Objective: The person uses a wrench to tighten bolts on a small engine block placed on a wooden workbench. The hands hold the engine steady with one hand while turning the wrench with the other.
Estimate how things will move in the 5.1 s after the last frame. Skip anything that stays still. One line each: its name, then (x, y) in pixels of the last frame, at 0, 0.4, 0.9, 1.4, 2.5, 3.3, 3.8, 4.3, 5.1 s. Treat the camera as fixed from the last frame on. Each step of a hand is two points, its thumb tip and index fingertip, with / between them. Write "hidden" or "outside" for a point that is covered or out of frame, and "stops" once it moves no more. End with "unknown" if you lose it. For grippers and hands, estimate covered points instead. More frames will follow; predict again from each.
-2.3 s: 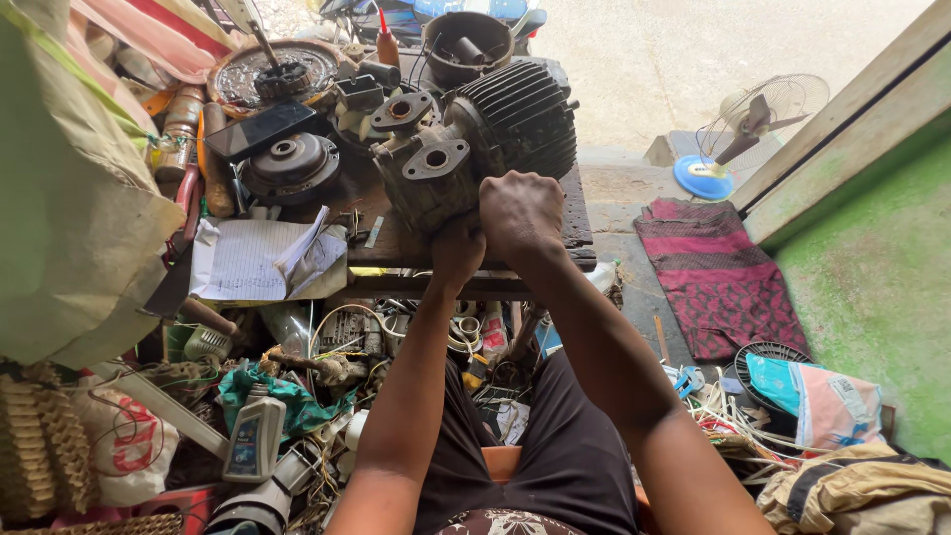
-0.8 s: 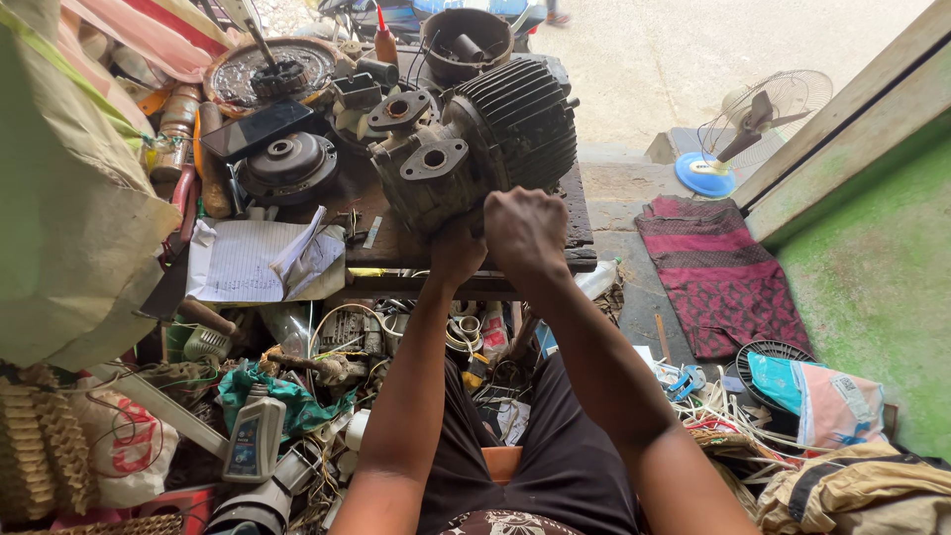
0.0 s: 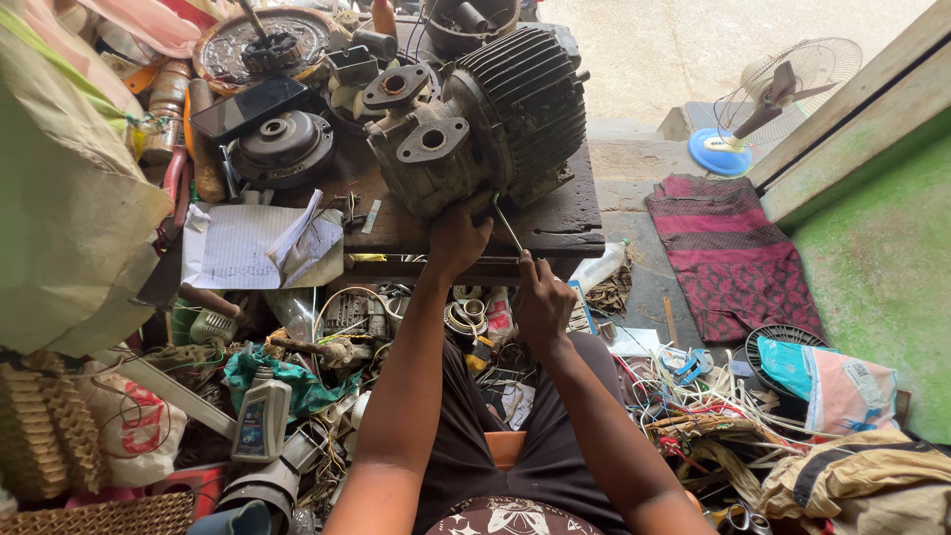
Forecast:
thin metal wrench: (510, 230) (510, 225) (510, 229) (510, 232) (509, 221) (509, 222) (509, 225) (509, 227) (504, 208)
right hand: (527, 272)/(525, 251) (528, 255)/(525, 252) (500, 197)/(510, 213) (526, 269)/(525, 254) (528, 246)/(515, 232) (532, 251)/(527, 244) (501, 205)/(510, 220) (527, 266)/(523, 235) (517, 233)/(517, 235)

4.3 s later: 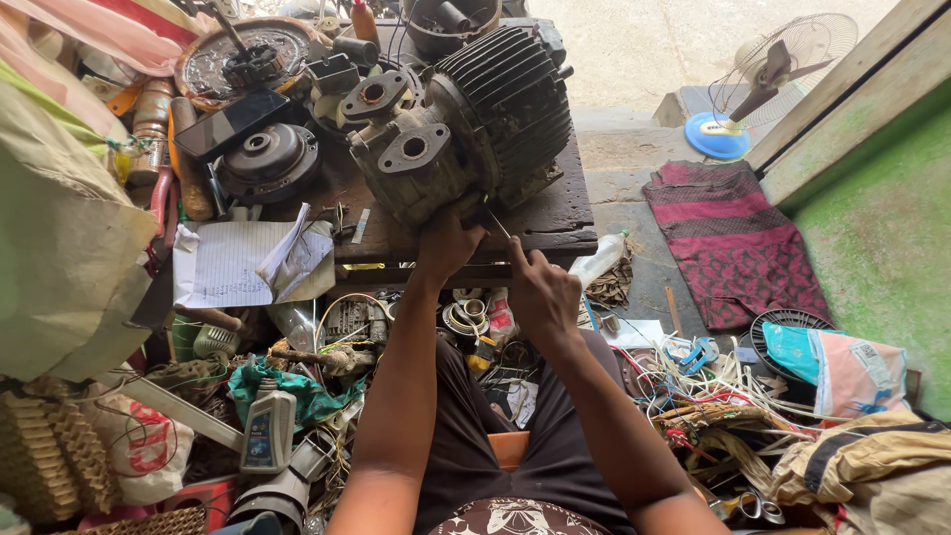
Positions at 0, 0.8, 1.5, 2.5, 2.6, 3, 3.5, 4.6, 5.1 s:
thin metal wrench: (502, 227) (495, 209) (500, 227) (498, 218) (497, 221) (494, 222) hidden (498, 224) (497, 221)
left hand: (485, 227)/(478, 195) (481, 213)/(479, 196) (481, 221)/(470, 213) (477, 223)/(472, 222) (476, 226)/(476, 229) (478, 221)/(480, 218) (479, 217)/(476, 222) (477, 221)/(465, 226) (482, 218)/(476, 217)
right hand: (522, 265)/(517, 235) (510, 233)/(511, 235) (519, 263)/(517, 244) (516, 253)/(509, 229) (524, 260)/(512, 225) (516, 277)/(503, 223) (502, 231)/(508, 234) (514, 262)/(508, 233) (509, 236)/(516, 231)

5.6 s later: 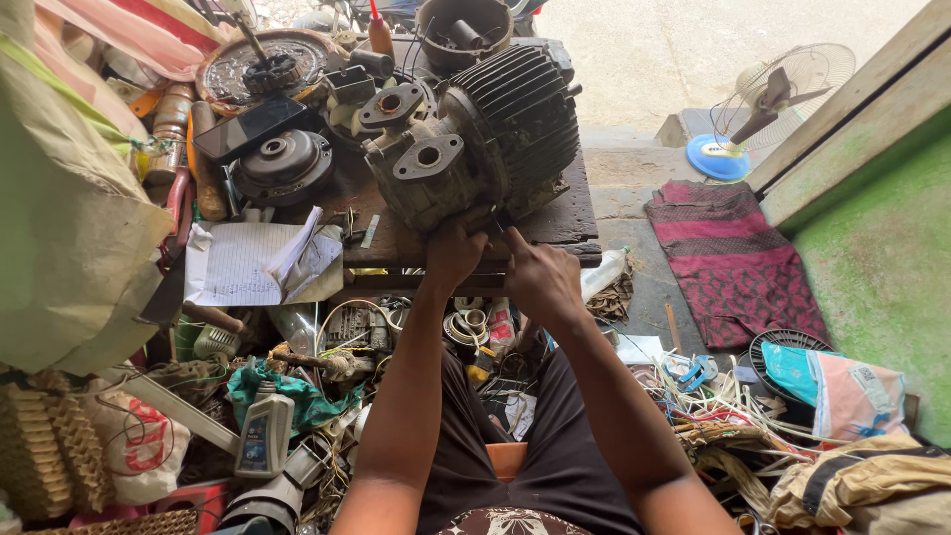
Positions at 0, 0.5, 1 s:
right hand: (518, 258)/(512, 238) (509, 267)/(507, 238) (504, 242)/(520, 235)

